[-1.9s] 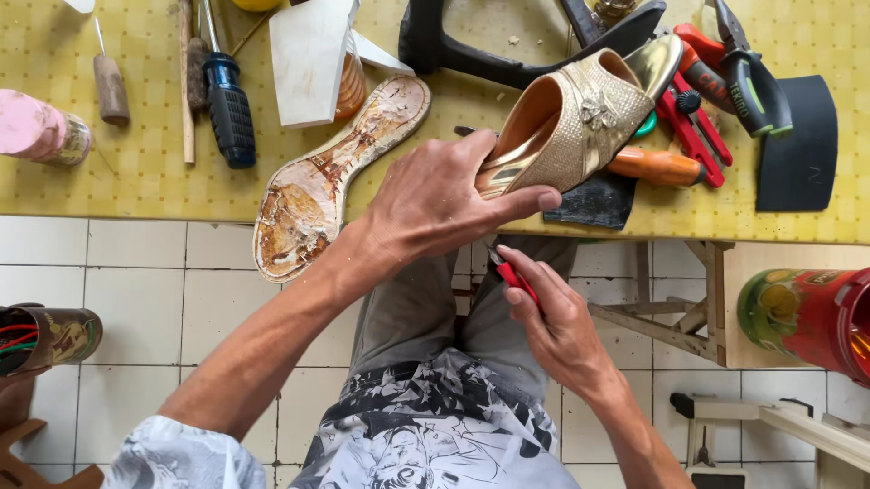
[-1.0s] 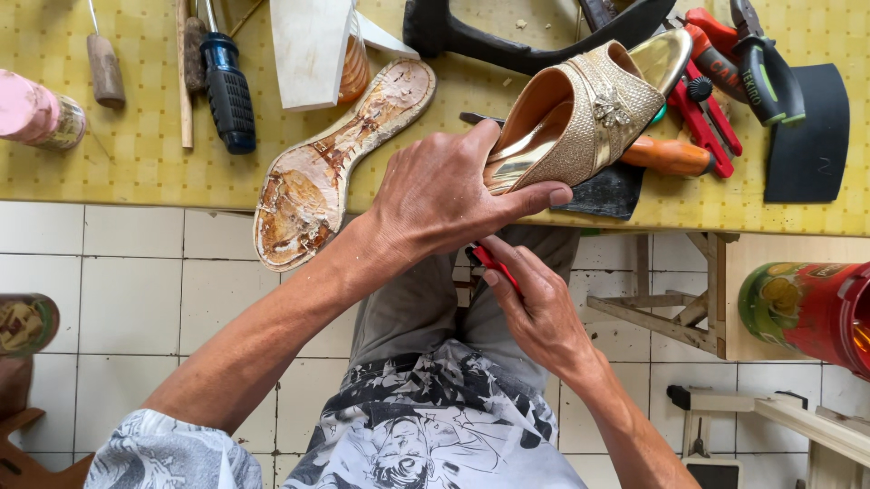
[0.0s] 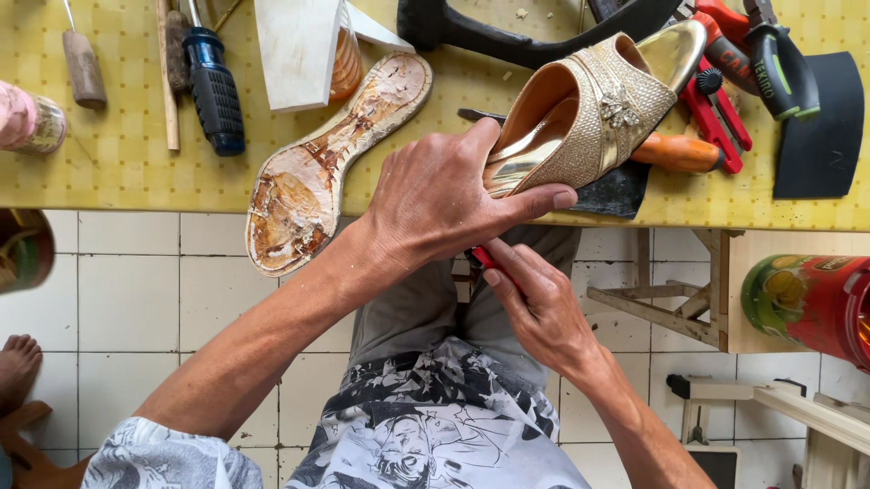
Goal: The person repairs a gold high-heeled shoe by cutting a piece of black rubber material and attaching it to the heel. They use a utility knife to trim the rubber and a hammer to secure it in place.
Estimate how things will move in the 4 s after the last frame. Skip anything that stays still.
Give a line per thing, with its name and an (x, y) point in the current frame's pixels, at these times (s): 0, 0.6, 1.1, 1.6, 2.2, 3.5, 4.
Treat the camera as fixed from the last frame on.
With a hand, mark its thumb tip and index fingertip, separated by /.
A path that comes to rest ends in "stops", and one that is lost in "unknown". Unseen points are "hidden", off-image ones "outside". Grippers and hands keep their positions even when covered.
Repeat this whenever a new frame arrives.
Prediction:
gold high-heeled shoe: (582, 117) (576, 119) (580, 115) (576, 116) (577, 107) (482, 357) (462, 348)
red utility knife: (485, 258) (482, 254) (483, 257) (481, 252) (494, 259) (515, 266) (493, 265)
left hand: (568, 199)/(482, 168) (564, 198)/(483, 165) (565, 198)/(484, 166) (561, 194)/(477, 169) (560, 196)/(479, 164) (451, 346)/(485, 291) (460, 300)/(468, 301)
right hand: (494, 273)/(480, 232) (488, 267)/(480, 227) (491, 272)/(480, 231) (488, 266)/(481, 226) (498, 269)/(489, 228) (514, 279)/(509, 234) (502, 284)/(493, 242)

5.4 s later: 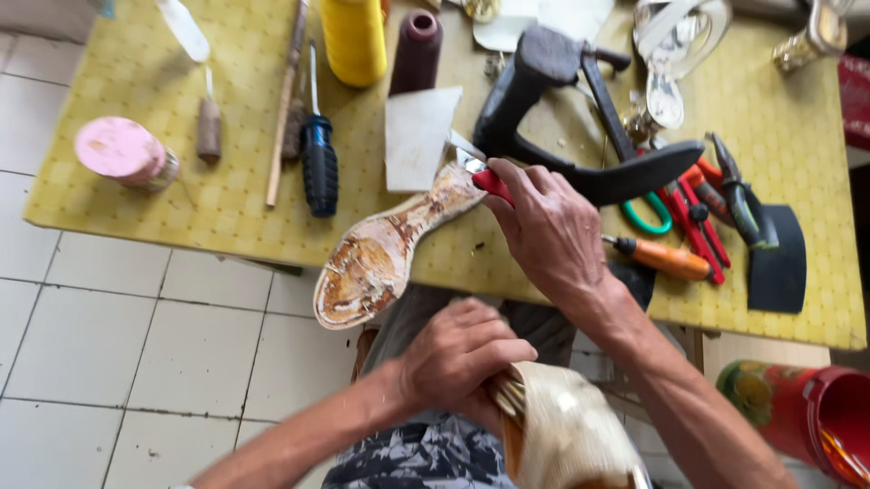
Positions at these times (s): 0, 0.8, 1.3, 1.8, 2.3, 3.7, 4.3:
gold high-heeled shoe: (544, 414) (422, 253) (368, 278) (337, 298) (410, 258) (508, 229) (502, 223)
red utility knife: (489, 181) (470, 201) stops
left hand: (509, 441)/(528, 354) (468, 329)/(449, 291) (408, 345)/(421, 275) (445, 377)/(422, 306) (530, 384)/(477, 305) (503, 412)/(491, 316) (494, 397)/(467, 303)
right hand: (484, 194)/(495, 166) (475, 355)/(487, 276) (436, 417)/(462, 314) (437, 404)/(438, 336) (516, 375)/(505, 344) (481, 397)/(500, 375) (484, 375)/(493, 353)

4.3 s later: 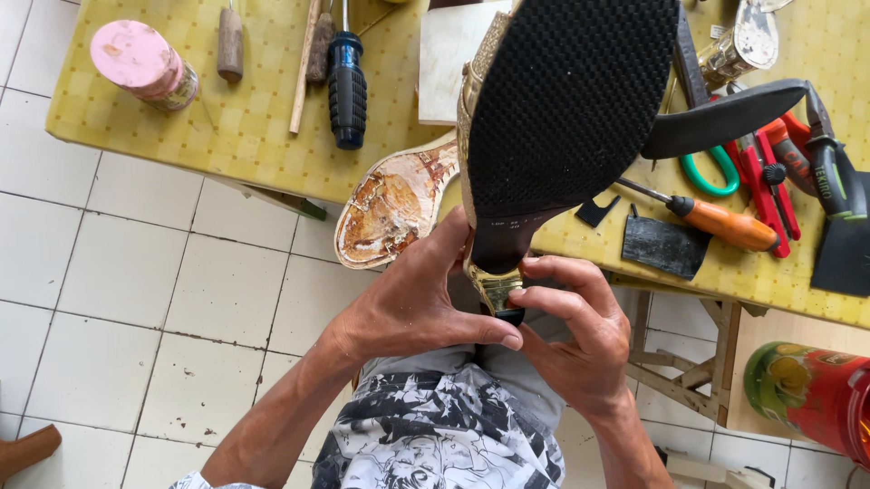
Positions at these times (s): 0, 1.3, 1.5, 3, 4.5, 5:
gold high-heeled shoe: (544, 149) (425, 159) (415, 168) (341, 224) (330, 198) (304, 184)
small notched black rubber scrap: (595, 212) (595, 212) (595, 212) (595, 212) (631, 170) (604, 134)
left hand: (516, 341)/(494, 241) (476, 289)/(465, 256) (484, 307)/(457, 274) (464, 305)/(447, 298) (455, 306)/(422, 240) (438, 305)/(407, 228)
right hand: (506, 319)/(518, 296) (508, 292)/(518, 249) (511, 281)/(526, 229) (635, 231)/(645, 206) (644, 177)/(643, 159) (713, 157)/(737, 119)

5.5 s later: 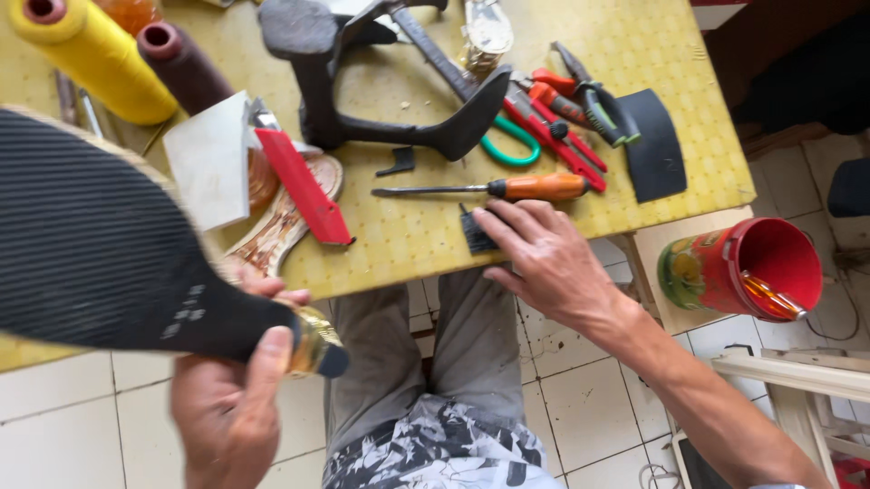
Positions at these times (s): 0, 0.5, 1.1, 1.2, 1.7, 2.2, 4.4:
gold high-heeled shoe: (129, 272) (149, 234) (325, 70) (256, 48) (327, 42) (337, 10) (378, 65)
rectangular black rubber piece: (487, 228) (578, 188) (554, 220) (548, 228) (543, 241) (537, 252) (447, 243)
left hand: (278, 330)/(277, 290) (291, 294)/(296, 265) (367, 188)/(340, 146) (327, 157)/(302, 97) (343, 162)/(336, 114) (328, 54)/(311, 13) (375, 162)/(383, 108)
right hand: (487, 274)/(477, 208) (600, 175)/(589, 160) (574, 214)/(568, 194) (570, 220)/(558, 200) (563, 231)/(553, 217) (550, 238)/(546, 227) unknown

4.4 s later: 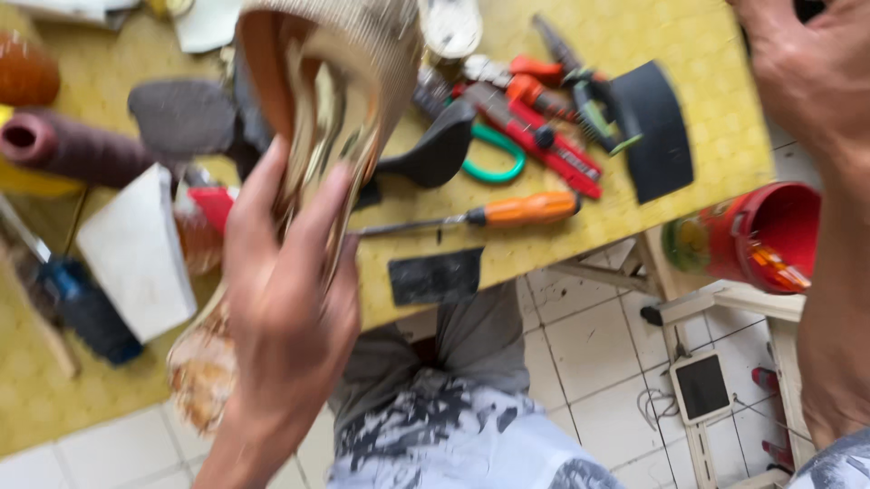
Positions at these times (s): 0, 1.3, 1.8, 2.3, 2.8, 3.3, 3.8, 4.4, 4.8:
red utility knife with black knob: (537, 140) (537, 140) (537, 140) (537, 140) (537, 140) (537, 140) (522, 108) (627, 241) (510, 356)
rectangular black rubber piece: (435, 276) (435, 276) (435, 276) (432, 278) (422, 281) (409, 272) (396, 277) (412, 256) (421, 282)
left hand: (335, 231)/(334, 177) (412, 290)/(381, 255) (416, 295)/(385, 252) (417, 302)/(399, 258) (415, 308)/(396, 283) (401, 296)/(379, 270) (380, 294)/(346, 252) (386, 270)/(373, 238) (391, 305)/(392, 276)

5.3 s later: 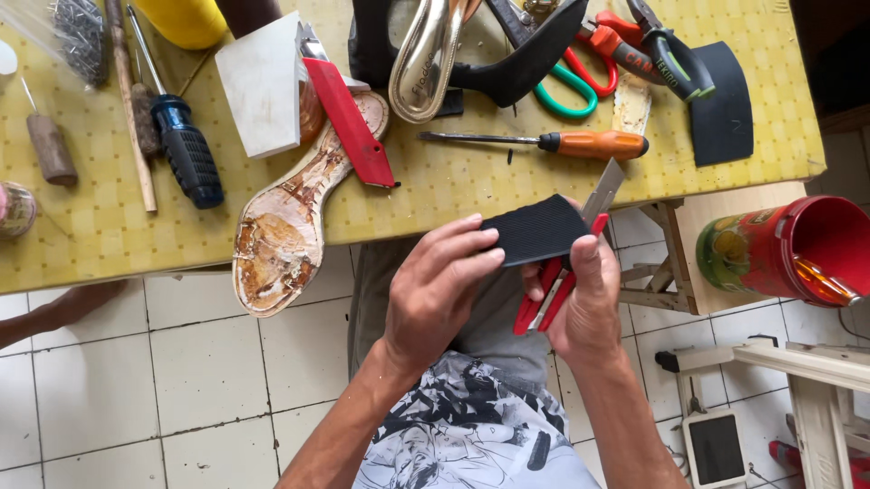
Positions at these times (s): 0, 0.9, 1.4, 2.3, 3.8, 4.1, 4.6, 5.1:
red utility knife with black knob: (568, 258) (532, 250) (566, 263) (497, 289) (502, 286) (502, 281) (502, 274) (494, 257)
rectangular black rubber piece: (534, 231) (500, 230) (513, 222) (490, 229) (503, 232) (504, 227) stops
left hand: (489, 255)/(504, 252) (470, 235)/(498, 272) (481, 227)/(499, 270) (457, 240)/(478, 280) (475, 239)/(489, 283) stops
right hand: (583, 236)/(559, 219) (516, 230)/(522, 231) (573, 266)/(561, 240) (507, 313)/(499, 278) (512, 312)/(510, 283) (516, 308)/(515, 279) (515, 301)/(514, 274) (507, 282)/(497, 278)

